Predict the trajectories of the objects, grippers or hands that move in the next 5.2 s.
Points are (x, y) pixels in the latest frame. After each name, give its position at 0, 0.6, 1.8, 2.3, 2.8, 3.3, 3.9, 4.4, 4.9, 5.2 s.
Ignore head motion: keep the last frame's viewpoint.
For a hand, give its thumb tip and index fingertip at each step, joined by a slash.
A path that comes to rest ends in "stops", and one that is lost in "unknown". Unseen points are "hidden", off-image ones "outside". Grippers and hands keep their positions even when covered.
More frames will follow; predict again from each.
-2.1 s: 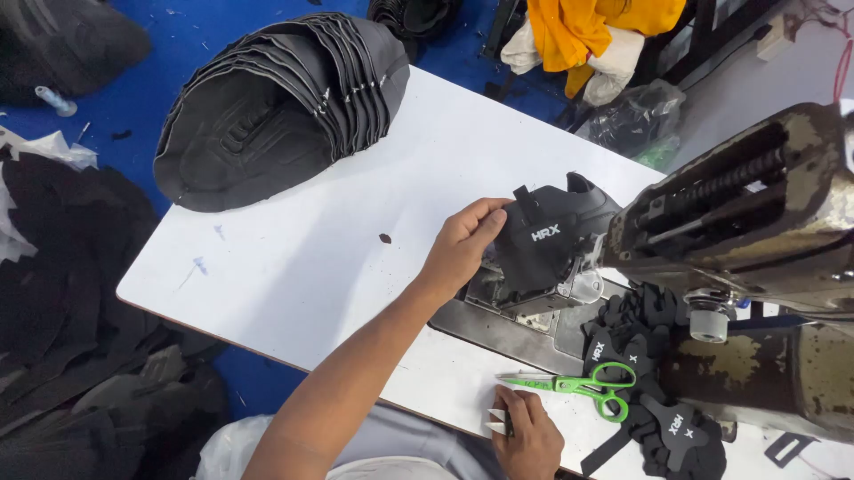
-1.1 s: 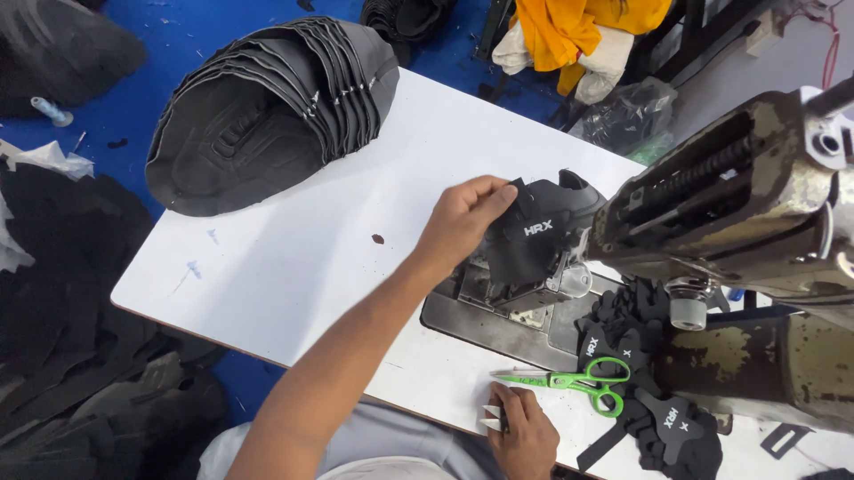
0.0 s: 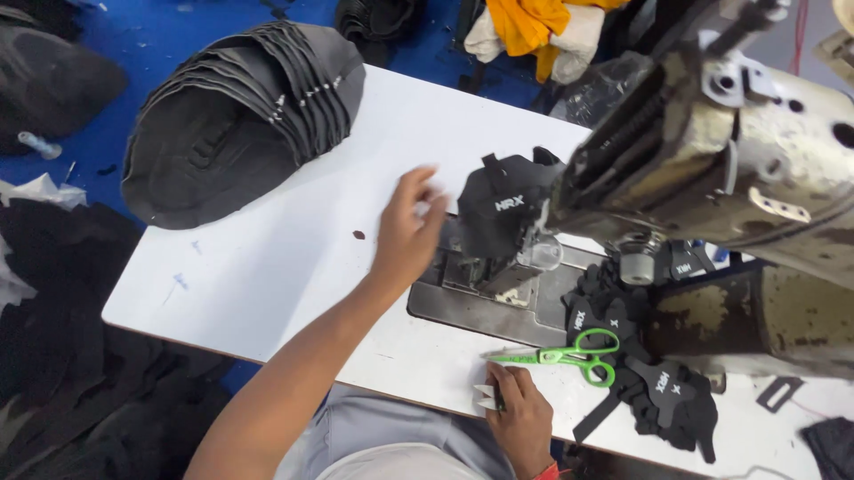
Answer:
black shoe upper with long strap: (204, 157) (204, 157) (204, 157) (215, 167) (221, 270) (329, 279) (526, 393) (551, 391) (529, 395) (519, 388)
black HRX logo patch: hidden hidden (560, 365) (515, 382) (509, 383) (517, 395) (562, 450) (593, 428) (571, 427) (526, 415)
small green-handled thread snips: (488, 396) (620, 332) (583, 370) (549, 404) (559, 402) (570, 411) (647, 423) (678, 422) (671, 433) (600, 394)
left hand: (449, 199)/(435, 173) (421, 360)/(416, 357) (401, 339)/(403, 332) (187, 184)/(130, 160) (160, 248)/(148, 233) (393, 336)/(371, 300) (521, 392)/(529, 376) (532, 411)/(534, 308) (529, 413)/(509, 360) (518, 399)/(516, 358)
right hand: (490, 402)/(492, 365) (619, 334)/(624, 311) (564, 358)/(556, 356) (518, 397)/(518, 398) (523, 401)/(526, 396) (532, 409)/(536, 396) (607, 437)/(631, 441) (613, 416)/(639, 420) (614, 423)/(623, 404) (541, 402)/(559, 341)

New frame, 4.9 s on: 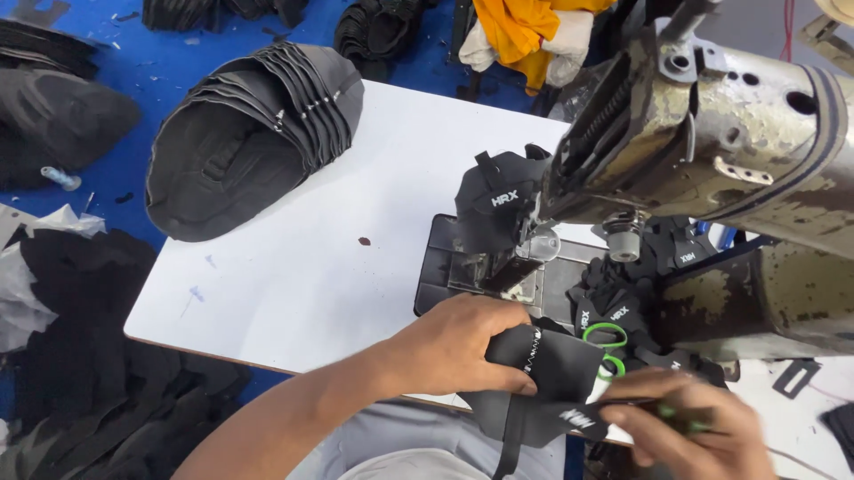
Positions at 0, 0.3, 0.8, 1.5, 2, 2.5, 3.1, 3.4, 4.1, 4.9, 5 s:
black shoe upper with long strap: (534, 383) (525, 379) (517, 377) (512, 380) (510, 375) (509, 376) (510, 376) (511, 376) (509, 373) (509, 348) (511, 332)
black HRX logo patch: (579, 419) (533, 404) (532, 402) (517, 398) (513, 379) (512, 379) (511, 378) (512, 377) (510, 374) (505, 348) (507, 330)
small green-handled thread snips: (678, 419) (603, 380) (588, 375) (586, 375) (584, 352) (584, 350) (585, 350) (588, 349) (585, 348) (576, 325) (576, 304)
left hand: (533, 397)/(512, 349) (522, 386)/(518, 347) (508, 383)/(521, 350) (519, 359)/(513, 353) (517, 337)/(510, 330) (515, 335)/(508, 335) (511, 347)/(505, 337) (513, 348)/(507, 341) (509, 344)/(502, 339) (504, 316)/(495, 313) (507, 297)/(498, 296)
right hand: (622, 411)/(629, 393) (546, 390)/(561, 332) (533, 374)/(555, 323) (520, 367)/(542, 353) (521, 368)/(552, 333) (520, 369)/(554, 330) (518, 371)/(551, 332) (526, 365)/(552, 336) (522, 367)/(550, 332) (517, 342)/(557, 306) (521, 326)/(559, 288)

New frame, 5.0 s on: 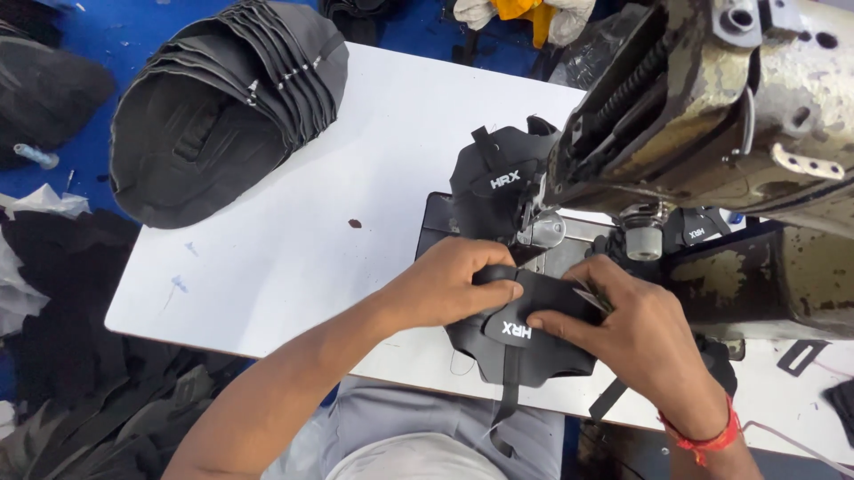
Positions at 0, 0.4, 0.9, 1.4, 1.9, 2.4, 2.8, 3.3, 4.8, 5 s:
black shoe upper with long strap: (520, 325) (516, 280) (517, 270) (515, 264) (519, 260) (515, 264) (521, 259) (522, 252) (526, 240) (526, 237)
black HRX logo patch: (518, 327) (513, 277) (514, 264) (516, 255) (516, 255) (513, 254) (516, 247) (512, 229) (514, 205) (514, 198)
small green-handled thread snips: (594, 299) (578, 237) hidden hidden hidden hidden hidden (587, 238) (597, 251) (593, 250)
left hand: (518, 293)/(508, 289) (511, 245)/(505, 250) (510, 233)/(505, 240) (509, 228)/(510, 228) (511, 249)/(507, 244) (501, 246)/(499, 244) (506, 234)/(505, 231) (510, 213)/(513, 204) (514, 223)/(502, 158) (516, 214)/(510, 155)
right hand: (533, 323)/(575, 279) (533, 269)/(560, 219) (532, 262)/(551, 219) (534, 247)/(544, 220) (543, 245)/(543, 222) (548, 251)/(543, 217) (546, 246)/(546, 220) (535, 244)/(560, 227) (553, 244)/(575, 219) (552, 238)/(574, 220)

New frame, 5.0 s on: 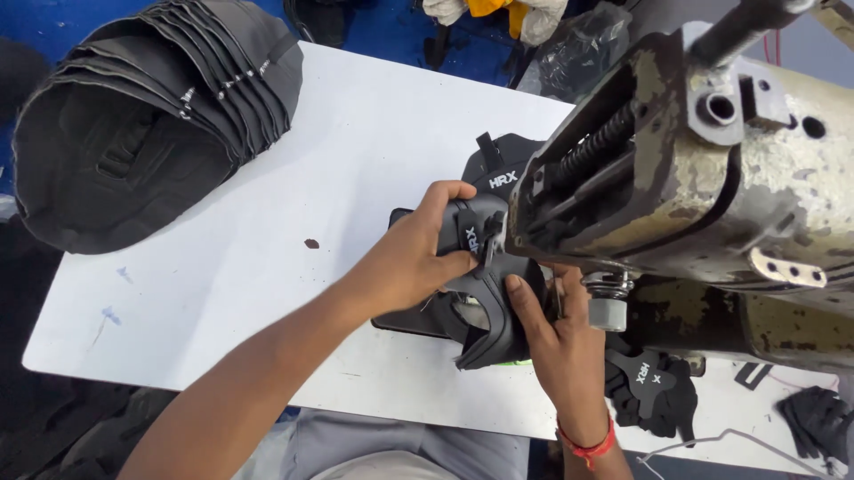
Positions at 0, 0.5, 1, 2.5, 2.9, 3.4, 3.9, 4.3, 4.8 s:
black shoe upper with HRX heel logo: (502, 167) (502, 167) (502, 167) (456, 180) (439, 201) (438, 207) (433, 215) (398, 222) (383, 202)
black shoe upper with long strap: (486, 283) (484, 266) (476, 247) (482, 276) (484, 292) (487, 292) (485, 297) (446, 295) (446, 295)
black HRX logo patch: (474, 240) (471, 232) (464, 234) (466, 275) (477, 291) stops
small green-handled thread snips: (556, 296) hidden hidden hidden hidden hidden hidden hidden (450, 282)
left hand: (474, 261)/(470, 194) (477, 247)/(452, 193) (472, 253)/(443, 216) (470, 278)/(462, 245) (477, 281)/(453, 271) (475, 278)/(446, 278) (473, 276)/(449, 270) (367, 264)/(315, 239) (386, 272)/(350, 274)
right hand: (514, 283)/(538, 261) (550, 263)/(530, 242) (549, 233)/(545, 215) (572, 273)/(574, 246) (558, 260)/(566, 228) (537, 242)/(547, 215) (527, 225)/(520, 191) (587, 342)/(608, 332) (443, 298)/(467, 277)

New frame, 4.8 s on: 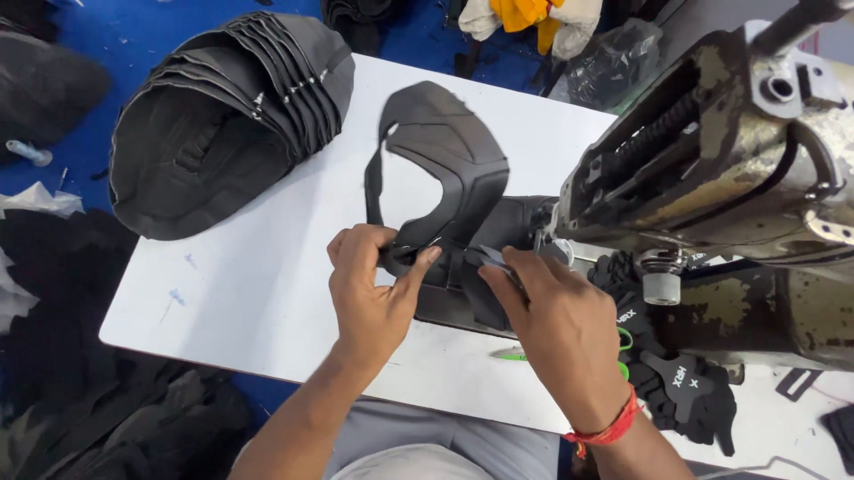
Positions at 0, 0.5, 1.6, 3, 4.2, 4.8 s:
black shoe upper with HRX heel logo: (438, 180) (441, 189) (407, 170) (473, 125) stops
small green-handled thread snips: (494, 260) hidden (658, 334) (594, 269) (618, 292) (611, 270)
left hand: (433, 250)/(401, 250) (443, 256)/(419, 260) (399, 216)/(369, 201) (513, 265)/(495, 255) (518, 268)/(512, 244) (519, 269)/(512, 246)
right hand: (488, 274)/(510, 256) (469, 261)/(490, 258) (627, 321)/(628, 310) (548, 279)/(569, 289) (582, 259)/(577, 268) (563, 271)/(561, 267)

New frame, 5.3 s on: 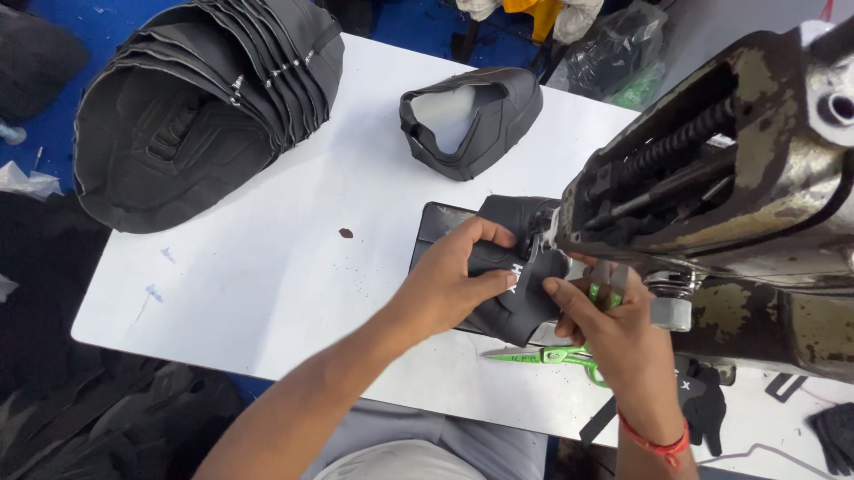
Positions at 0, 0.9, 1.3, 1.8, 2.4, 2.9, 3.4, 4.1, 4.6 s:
black shoe upper with long strap: (512, 269) (515, 264) (518, 265) (517, 255) (523, 254) (520, 257) (523, 249) (523, 231) (522, 232)
black HRX logo patch: (516, 279) (517, 273) (521, 274) (523, 262) (530, 260) (527, 259) (530, 252) (529, 217) (528, 215)
small green-handled thread snips: (607, 287) (596, 288) (599, 287) (600, 274) (601, 275) (554, 358) (550, 355) (557, 341) (557, 331)
left hand: (512, 278)/(507, 246) (511, 275)/(508, 239) (514, 274)/(509, 239) (519, 260)/(510, 224) (516, 254)/(515, 220) (515, 280)/(520, 222) (515, 277)/(520, 221) (523, 248)/(511, 196) (518, 243)/(507, 190)
right hand: (556, 285)/(565, 261) (542, 288)/(552, 258) (549, 285)/(555, 254) (551, 266)/(551, 276) (556, 265)/(557, 264) (512, 330)/(544, 292) (516, 326)/(542, 285) (532, 307)/(552, 271) (536, 299)/(552, 260)

